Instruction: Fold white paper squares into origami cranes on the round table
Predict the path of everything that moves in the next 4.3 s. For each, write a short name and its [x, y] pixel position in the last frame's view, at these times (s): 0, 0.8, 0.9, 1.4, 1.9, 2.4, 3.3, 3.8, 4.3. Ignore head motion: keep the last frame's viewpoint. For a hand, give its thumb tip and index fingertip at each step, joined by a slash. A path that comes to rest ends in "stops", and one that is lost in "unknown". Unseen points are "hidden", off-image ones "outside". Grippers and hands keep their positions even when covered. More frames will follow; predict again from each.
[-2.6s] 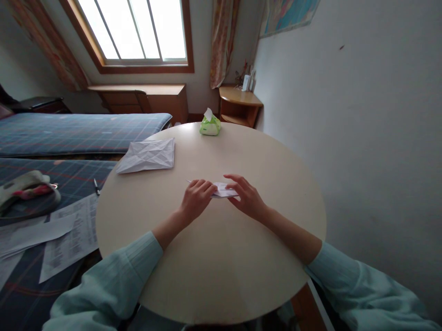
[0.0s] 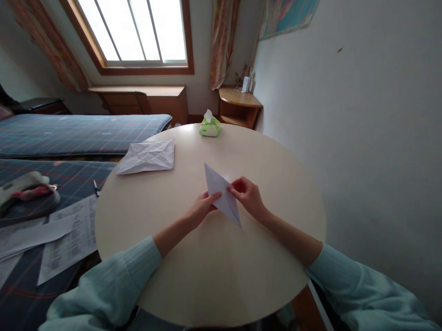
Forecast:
white folded paper crane: [222, 194] [222, 199] [224, 195] [226, 190] [227, 191] [227, 197] [221, 193] [216, 186] [218, 185]
left hand: [223, 193]/[225, 191] [224, 195]/[226, 195] [221, 190]/[226, 193] [214, 183]/[226, 191] [215, 185]/[226, 190] [224, 194]/[227, 199] [222, 190]/[223, 191] [217, 183]/[211, 187] [215, 183]/[213, 187]
right hand: [228, 187]/[232, 188] [223, 193]/[225, 192] [226, 189]/[228, 189] [230, 186]/[234, 187] [229, 187]/[235, 187] [224, 195]/[234, 192] [224, 191]/[231, 188] [216, 183]/[223, 186] [219, 182]/[223, 184]

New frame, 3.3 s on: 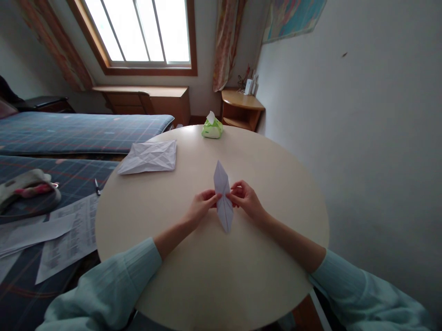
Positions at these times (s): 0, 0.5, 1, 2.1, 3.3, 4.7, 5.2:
white folded paper crane: [223, 196] [218, 189] [220, 188] [225, 188] [221, 188] [217, 194] [214, 212]
left hand: [224, 194]/[224, 195] [219, 186]/[213, 189] [217, 186]/[215, 190] [224, 192]/[223, 191] [218, 186]/[221, 189] [220, 191]/[215, 194] [209, 180]/[206, 188]
right hand: [226, 194]/[233, 191] [217, 186]/[224, 189] [221, 185]/[225, 187] [221, 190]/[223, 193] [225, 184]/[225, 191] [218, 189]/[219, 194] [211, 206]/[212, 209]

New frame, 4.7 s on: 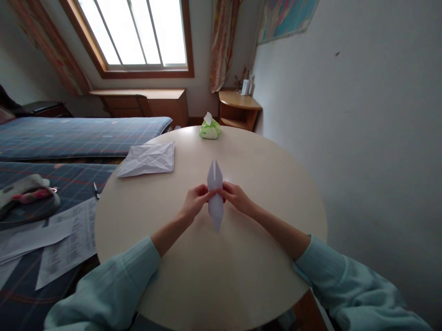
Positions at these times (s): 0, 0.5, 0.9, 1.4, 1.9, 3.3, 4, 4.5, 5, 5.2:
white folded paper crane: [215, 194] [213, 212] [216, 196] [203, 185] [222, 214] [230, 189] [217, 198] [224, 195] [213, 193] [216, 195]
left hand: [218, 191]/[213, 194] [206, 180]/[204, 189] [219, 190]/[217, 192] [202, 179]/[202, 183] [229, 206]/[227, 207] [231, 209]/[229, 211] [217, 189]/[209, 187] [218, 200]/[221, 186] [213, 187]/[205, 185] [215, 189]/[205, 189]
right hand: [216, 189]/[218, 194] [209, 206]/[211, 209] [214, 190]/[216, 193] [208, 204]/[207, 210] [223, 179]/[228, 189] [230, 177]/[231, 178] [221, 188]/[221, 178] [225, 185]/[224, 183] [219, 191]/[220, 190] [219, 192]/[227, 188]

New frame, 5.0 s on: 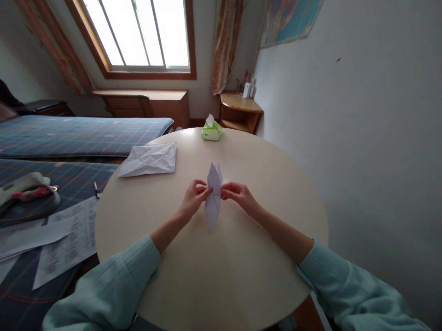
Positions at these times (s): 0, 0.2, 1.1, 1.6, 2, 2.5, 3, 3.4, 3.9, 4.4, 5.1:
white folded paper crane: [214, 195] [217, 197] [224, 181] [214, 195] [216, 196] [219, 178] [223, 185] [220, 190] stops
left hand: [214, 188]/[206, 186] [216, 191]/[206, 190] [220, 194]/[220, 186] [212, 188]/[209, 192] [215, 189]/[210, 180] [217, 191]/[215, 187] [219, 197]/[215, 193] [219, 195]/[214, 198] [220, 199]/[218, 195] [220, 200]/[218, 193] [221, 200]/[225, 202]
right hand: [220, 192]/[221, 191] [220, 194]/[228, 189] [227, 182]/[226, 183] [223, 190]/[223, 185] [220, 198]/[220, 192] [221, 193]/[225, 193] [219, 197]/[220, 191] [218, 197]/[218, 195] [220, 194]/[223, 194] [237, 179]/[236, 177] [221, 199]/[216, 194]

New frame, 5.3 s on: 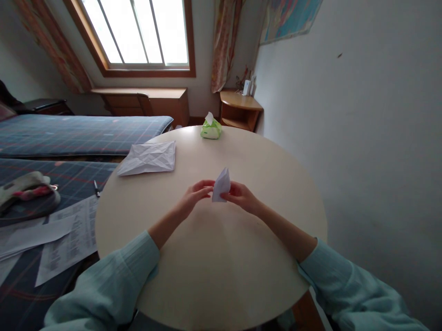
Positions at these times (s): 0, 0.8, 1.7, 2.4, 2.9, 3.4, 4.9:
white folded paper crane: [222, 187] [217, 201] [218, 199] [218, 198] [217, 197] [225, 189] [223, 193]
left hand: [214, 189]/[216, 185] [212, 195]/[211, 181] [208, 193]/[201, 185] [208, 191]/[206, 190] [212, 191]/[211, 193] [216, 191]/[216, 190] [216, 190]/[212, 187]
right hand: [220, 197]/[216, 191] [220, 212]/[216, 208] [221, 201]/[216, 202] [218, 199]/[218, 198] [217, 202]/[219, 196] [221, 193]/[227, 191] [220, 191]/[220, 189]

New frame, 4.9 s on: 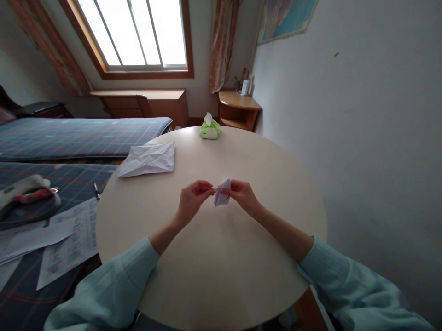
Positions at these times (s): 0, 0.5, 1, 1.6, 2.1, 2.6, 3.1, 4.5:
white folded paper crane: [222, 193] [224, 199] [225, 198] [225, 196] [221, 190] [220, 190] [220, 200] [218, 203]
left hand: [215, 191]/[211, 188] [218, 195]/[215, 202] [217, 193]/[214, 203] [223, 203]/[219, 212] [223, 198]/[222, 201] [223, 201]/[221, 201] [219, 196]/[218, 195] [215, 196]/[214, 196]
right hand: [219, 191]/[220, 189] [218, 194]/[223, 193] [221, 192]/[224, 192] [223, 187]/[227, 188] [223, 187]/[222, 185] [228, 183]/[229, 182] [220, 193]/[222, 194] [221, 195]/[227, 198]

